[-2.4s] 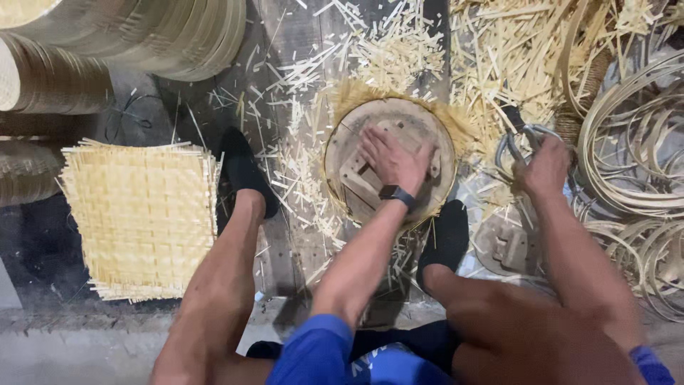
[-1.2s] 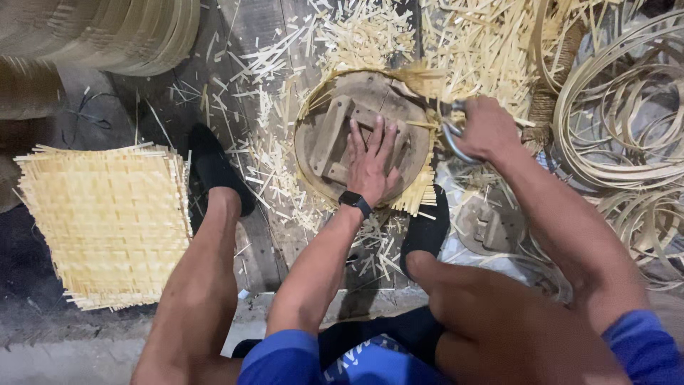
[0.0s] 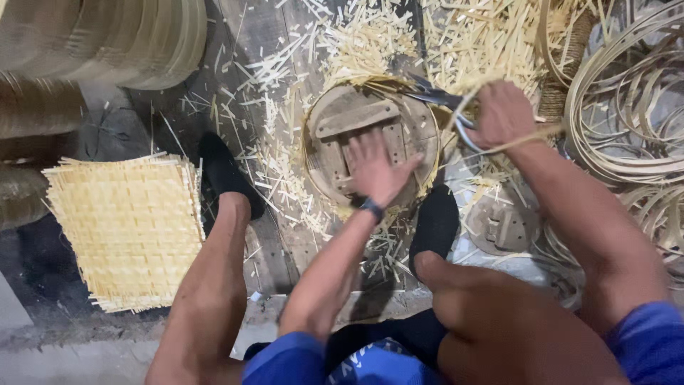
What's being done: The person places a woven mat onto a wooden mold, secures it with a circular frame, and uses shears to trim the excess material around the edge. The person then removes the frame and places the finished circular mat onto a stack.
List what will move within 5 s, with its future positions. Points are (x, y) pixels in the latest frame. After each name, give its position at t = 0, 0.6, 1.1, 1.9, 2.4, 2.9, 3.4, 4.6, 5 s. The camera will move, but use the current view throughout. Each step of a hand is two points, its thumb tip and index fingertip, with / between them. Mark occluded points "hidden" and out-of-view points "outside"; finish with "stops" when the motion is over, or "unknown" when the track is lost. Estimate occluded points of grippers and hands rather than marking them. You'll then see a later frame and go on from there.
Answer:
metal shears: (454, 105) (433, 93) (444, 103) (442, 109) (436, 100) (437, 105) (443, 102) (429, 101) (441, 105)
left hand: (414, 161)/(372, 128) (403, 171)/(387, 130) (386, 194)/(390, 148) (417, 154)/(371, 110) (410, 174)/(384, 117) (396, 189)/(397, 128) (391, 191)/(392, 137) (407, 191)/(390, 143) (392, 205)/(394, 157)
right hand: (456, 119)/(488, 112) (444, 105)/(466, 103) (458, 117)/(465, 113) (450, 125)/(474, 112) (447, 112)/(468, 100) (452, 121)/(467, 121) (458, 116)/(479, 116) (450, 108)/(464, 106) (444, 116)/(472, 112)

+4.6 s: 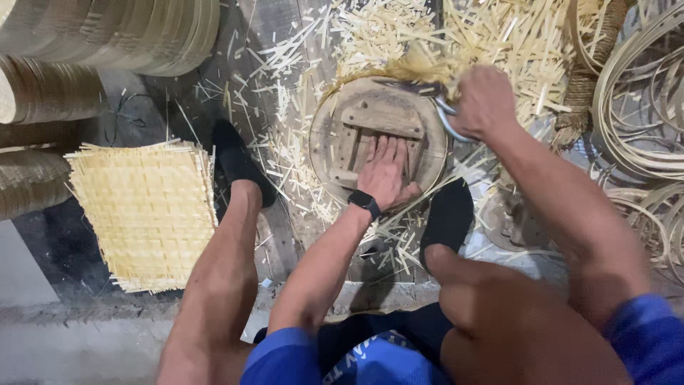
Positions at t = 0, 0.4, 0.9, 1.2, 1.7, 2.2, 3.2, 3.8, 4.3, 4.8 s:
metal shears: (440, 94) (452, 99) (445, 105) (460, 107) (464, 107) (486, 84) (512, 73) (505, 94) stops
left hand: (415, 188)/(399, 139) (399, 202)/(403, 152) (421, 146)/(369, 118) (419, 158)/(381, 114) (422, 160)/(381, 114) (415, 174)/(391, 119) (452, 205)/(453, 171) (413, 37)/(401, 28) (406, 84)/(399, 79) (366, 80)/(356, 82)
right hand: (463, 102)/(478, 100) (456, 111)/(486, 107) (457, 94)/(464, 87) (468, 121)/(487, 106) (471, 124)/(495, 124) (494, 102)/(515, 109) (498, 105)/(523, 105) (464, 142)/(463, 139) (439, 145)/(444, 141) (442, 150)/(452, 146)

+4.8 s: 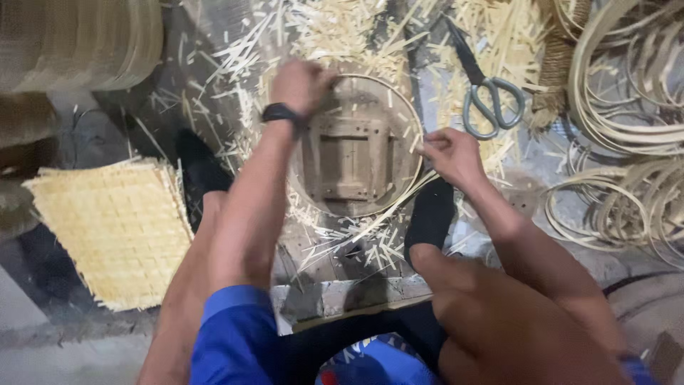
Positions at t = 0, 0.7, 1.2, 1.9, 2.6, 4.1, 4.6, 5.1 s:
round wooden mold: (353, 148) (360, 146) (369, 114) (350, 126) (425, 175) (338, 112) stops
round woven tray with rim: (355, 147) (361, 146) (370, 113) (354, 120) (268, 103) hidden hidden hidden
left hand: (335, 81)/(326, 82) (303, 164)/(305, 169) (356, 186)/(358, 188) (313, 177)/(304, 175) (165, 151)/(166, 128) unknown
right hand: (419, 150)/(429, 145) (419, 173)/(429, 169) (433, 146)/(436, 143) (356, 153)/(371, 116) (480, 146)/(433, 132) (414, 190)/(410, 191) (410, 182)/(409, 185) (408, 182)/(406, 183)

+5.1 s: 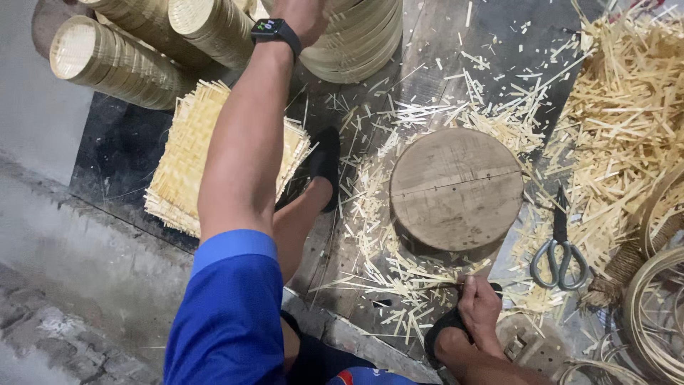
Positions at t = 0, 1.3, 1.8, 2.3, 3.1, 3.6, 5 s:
square woven mat: (222, 160) (206, 142) (459, 201) (483, 180) (457, 203) (453, 206) (439, 190)
bunch of large bamboo hoops: (658, 319) (658, 319) (658, 319) (658, 319) (658, 319) (658, 319) outside
left hand: (322, 4)/(321, 2) (222, 159)/(219, 165) (432, 265)/(434, 263) (450, 214)/(454, 209) (390, 189)/(372, 171) (387, 196)/(382, 192) (375, 188)/(364, 185)
right hand: (470, 277)/(463, 278) (471, 284)/(471, 290) (578, 247)/(532, 238) (588, 249)/(546, 242) (512, 244)/(515, 237) (461, 243)/(487, 217) (617, 317)/(645, 317)

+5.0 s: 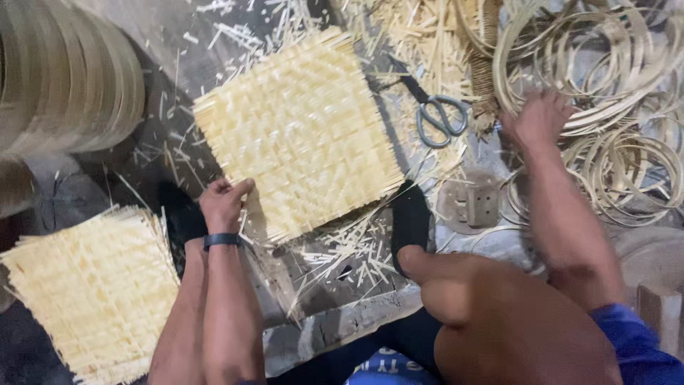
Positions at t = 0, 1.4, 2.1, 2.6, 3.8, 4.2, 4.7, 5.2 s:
square woven mat: (299, 134) (297, 142) (311, 160) stops
bamboo hoop: hidden hidden hidden (629, 63) (347, 179) (338, 174) (319, 157) (319, 160)
bunch of large bamboo hoops: (582, 66) (583, 81) (591, 77) (552, 93) stops
left hand: (249, 181)/(238, 186) (245, 181)/(217, 180) (212, 186)/(175, 190) (216, 175)/(180, 170) (209, 204)/(236, 191) (215, 195)/(234, 211) (204, 192)/(224, 205) (250, 186)/(243, 182)
right hand: (506, 111)/(525, 93) (653, 56)/(654, 57) (663, 116)/(671, 112) outside (469, 109)/(435, 90) (437, 119)/(418, 91) (442, 133)/(431, 97) (388, 128)/(380, 107)

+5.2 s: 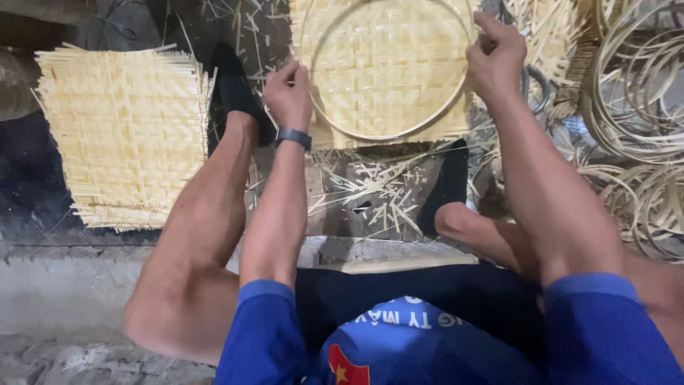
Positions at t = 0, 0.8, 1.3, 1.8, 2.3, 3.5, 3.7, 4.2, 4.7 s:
square woven mat: (383, 64) (383, 64) (383, 64) (383, 64) (383, 64) (385, 30) (399, 28) (376, 49) (371, 39)
bamboo hoop: (385, 59) (385, 52) (387, 44) (393, 38) (400, 21) (387, 39) (400, 33) (387, 48) (372, 40)
left hand: (302, 66)/(295, 62) (310, 62)/(304, 59) (312, 62)/(306, 60) outside outside outside outside (308, 26)/(317, 48) (286, 62)/(285, 71)
right hand: (472, 43)/(474, 13) (467, 38)/(467, 28) (467, 36)/(466, 30) (397, 95)/(414, 45) (369, 111)/(363, 84) outside outside outside (396, 94)/(417, 75)

